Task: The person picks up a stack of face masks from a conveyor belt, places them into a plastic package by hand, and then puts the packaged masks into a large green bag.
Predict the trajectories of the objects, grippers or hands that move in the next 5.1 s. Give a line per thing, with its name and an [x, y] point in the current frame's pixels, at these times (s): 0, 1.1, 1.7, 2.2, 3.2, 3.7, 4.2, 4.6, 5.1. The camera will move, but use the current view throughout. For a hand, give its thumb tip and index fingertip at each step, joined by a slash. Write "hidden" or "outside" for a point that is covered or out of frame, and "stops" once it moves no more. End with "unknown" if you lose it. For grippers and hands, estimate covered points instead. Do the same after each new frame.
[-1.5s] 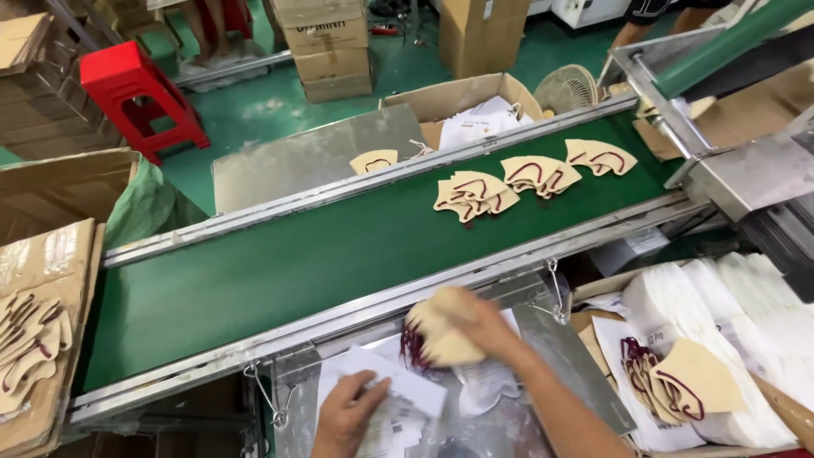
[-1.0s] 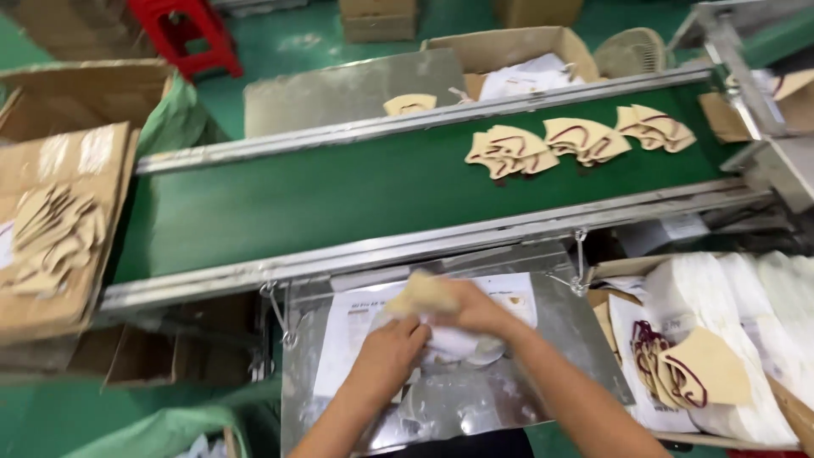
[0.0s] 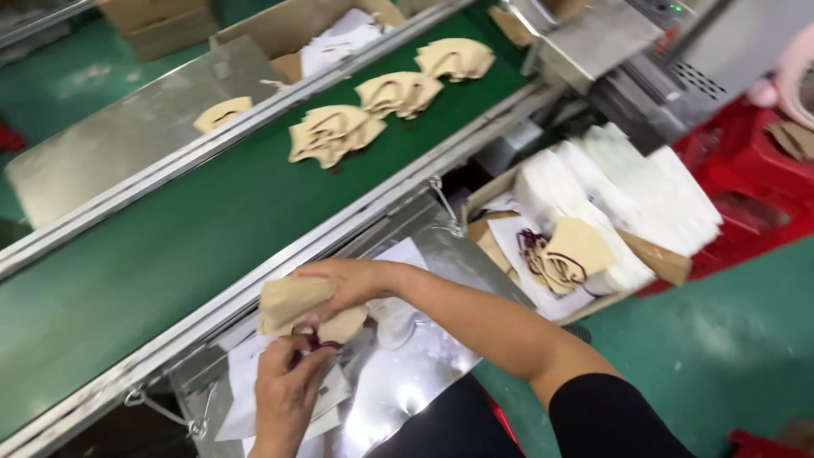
stack of beige face masks: [309, 309] [323, 325] hidden hidden hidden hidden hidden hidden hidden
white printed plastic mask package: [261, 363] [315, 390] [346, 353] [336, 389] [354, 335] [339, 323] [350, 310] [341, 309] [341, 309]
stack of beige face masks: [375, 108] [375, 108] [375, 108] [375, 108] [375, 108] [375, 108] [375, 108] [248, 203] [238, 211]
left hand: [328, 365]/[328, 351] [322, 364]/[289, 340] [347, 338]/[337, 334] [306, 352]/[304, 352] [349, 309]/[343, 308] [306, 307]/[311, 311] [334, 323]/[322, 313] [159, 250]/[113, 269] [219, 237]/[194, 244]
right hand: [318, 332]/[292, 302] [354, 339]/[338, 331] [362, 342]/[352, 342] [313, 358]/[318, 348] [364, 322]/[366, 310] [415, 274]/[416, 270] [421, 109]/[417, 100] [345, 143]/[345, 125] [266, 217]/[259, 184]

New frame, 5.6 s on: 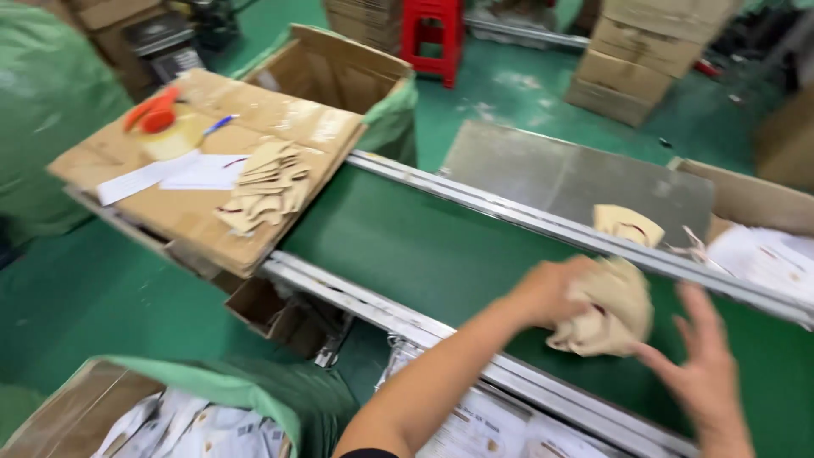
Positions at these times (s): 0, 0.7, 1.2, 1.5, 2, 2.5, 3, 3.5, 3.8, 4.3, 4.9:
stack of beige face masks: [607, 308] [603, 340] [587, 328] [596, 332] [673, 341] [634, 368] [615, 335] [548, 321] [619, 366] [594, 445] outside
white printed plastic mask package: [477, 430] [477, 430] [477, 430] [477, 430] [477, 430] [477, 430] [477, 430] [477, 430] outside [517, 439] outside
left hand: [588, 317]/[593, 271] [565, 367]/[586, 283] [565, 340]/[586, 277] [573, 352]/[598, 289] [572, 312]/[545, 271] [603, 374]/[617, 300] [587, 358]/[613, 288] [525, 335]/[542, 286] [494, 375]/[488, 370] [497, 430]/[506, 422] outside
right hand: [626, 345]/[667, 290] [584, 359]/[619, 289] [580, 335]/[608, 287] [573, 334]/[606, 294] [658, 326]/[662, 317] [605, 345]/[623, 319] [584, 348]/[626, 299] [523, 347]/[543, 304] [620, 361]/[619, 333] [590, 422]/[602, 389] outside/[544, 431]

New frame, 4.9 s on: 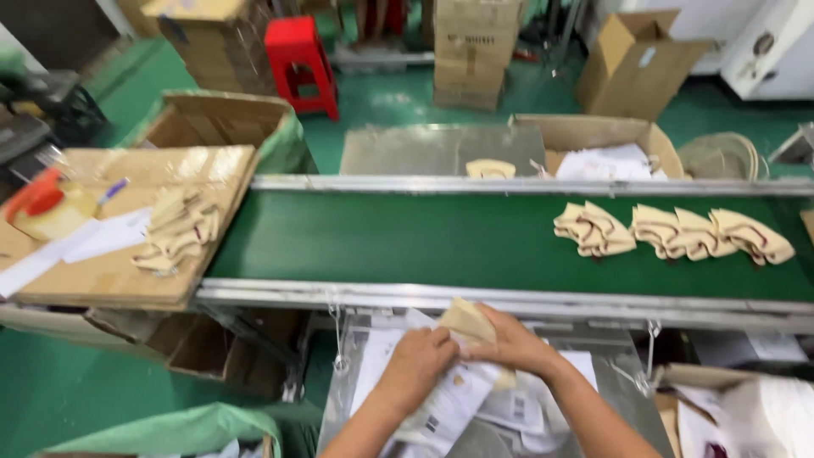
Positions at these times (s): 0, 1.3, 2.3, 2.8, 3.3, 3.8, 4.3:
stack of beige face masks: [472, 331] [469, 306] [459, 344] hidden hidden hidden hidden
white printed plastic mask package: [448, 401] [404, 336] [452, 373] [456, 390] [431, 367] [381, 356] [495, 384]
left hand: [449, 360]/[451, 354] [464, 349]/[466, 343] [461, 364]/[445, 336] [444, 349]/[443, 341] [433, 355]/[430, 351] [381, 316]/[381, 315] [491, 340]/[480, 316]
right hand: [464, 348]/[458, 315] [474, 328]/[453, 286] [485, 370]/[476, 358] [470, 348]/[465, 342] [437, 367]/[443, 357] [524, 403]/[529, 415] [672, 252]/[703, 236]

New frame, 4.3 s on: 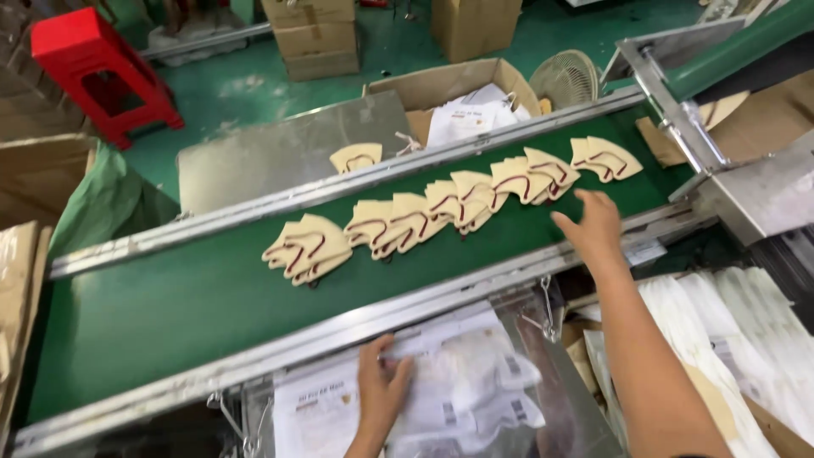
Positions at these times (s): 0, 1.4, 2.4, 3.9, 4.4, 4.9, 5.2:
stack of beige face masks: [410, 219] [360, 253] [358, 246] [392, 232] [352, 273] [322, 303] [357, 291]
white printed plastic mask package: [318, 413] [318, 413] [318, 413] [318, 413] [318, 413] [318, 413] [336, 432]
left hand: [408, 361]/[391, 339] [352, 256]/[348, 241] [355, 264]/[338, 229] [290, 277]/[270, 266] [358, 296]/[341, 243] [306, 312]/[286, 269] [325, 392]/[321, 383]
right hand: [551, 217]/[573, 195] [376, 261]/[379, 227] [377, 260]/[391, 212] [374, 223]/[366, 215] [351, 290]/[352, 250] [330, 306]/[326, 271] [366, 278]/[357, 269]

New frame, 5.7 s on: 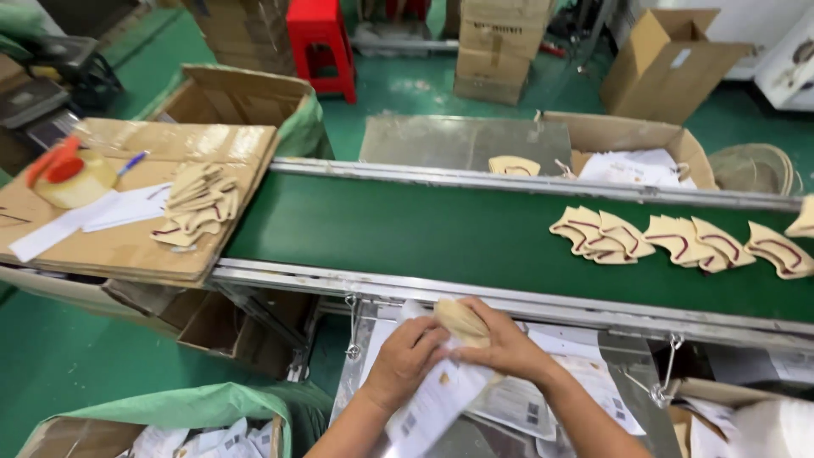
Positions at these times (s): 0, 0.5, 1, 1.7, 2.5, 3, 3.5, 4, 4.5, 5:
stack of beige face masks: [463, 323] [485, 307] [486, 329] [492, 330] [500, 385] hidden hidden hidden hidden hidden
white printed plastic mask package: [430, 397] [428, 367] [419, 374] [463, 401] [461, 421] [473, 419] [447, 402] [458, 420] [523, 384] [515, 367]
left hand: [444, 353]/[445, 335] [435, 368]/[429, 351] [462, 387]/[466, 377] [484, 365]/[473, 330] [488, 402]/[473, 362] [483, 393]/[467, 368] [435, 370]/[435, 362] [450, 367]/[448, 364] [516, 372]/[505, 341] [421, 304]/[419, 298]
right hand: [458, 356]/[457, 307] [483, 324]/[482, 293] [484, 334]/[466, 304] [510, 355]/[485, 314] [504, 416]/[493, 396] [493, 404]/[477, 389] [471, 392]/[476, 363] [516, 431]/[511, 421] [700, 271]/[730, 259] [664, 214]/[672, 210]

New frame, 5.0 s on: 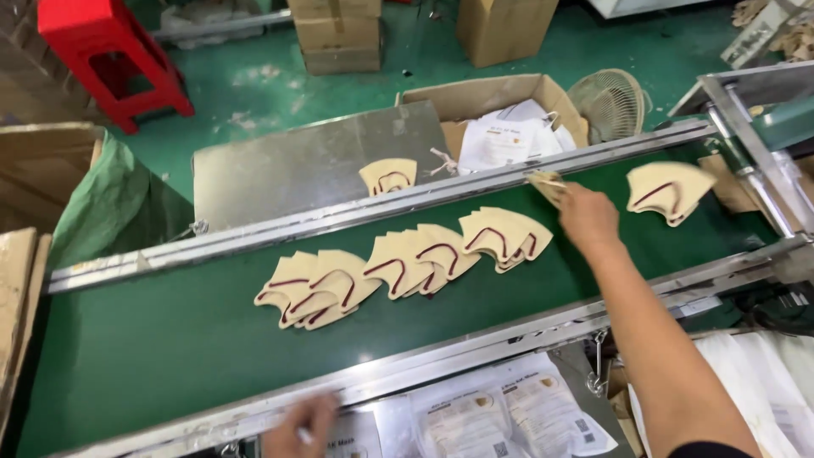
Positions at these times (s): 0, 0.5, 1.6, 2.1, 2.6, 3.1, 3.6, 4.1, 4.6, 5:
stack of beige face masks: [417, 260] [391, 275] [392, 310] [388, 311] [358, 323] [351, 328] [344, 328] [400, 279] [400, 292] [390, 314]
left hand: [329, 400]/[326, 390] [347, 282]/[298, 280] [387, 338]/[363, 273] [386, 341]/[364, 274] [368, 356]/[319, 276] [357, 361]/[322, 289] [354, 364]/[323, 294] [326, 339]/[257, 274] [284, 312]/[270, 291] [387, 343]/[361, 274]
right hand: [556, 207]/[562, 199] [403, 281]/[421, 247] [384, 330]/[377, 259] [378, 343]/[376, 277] [347, 350]/[346, 276] [343, 357]/[346, 283] [335, 363]/[338, 293] [390, 256]/[374, 258] [402, 276]/[385, 266] [384, 324]/[387, 274]

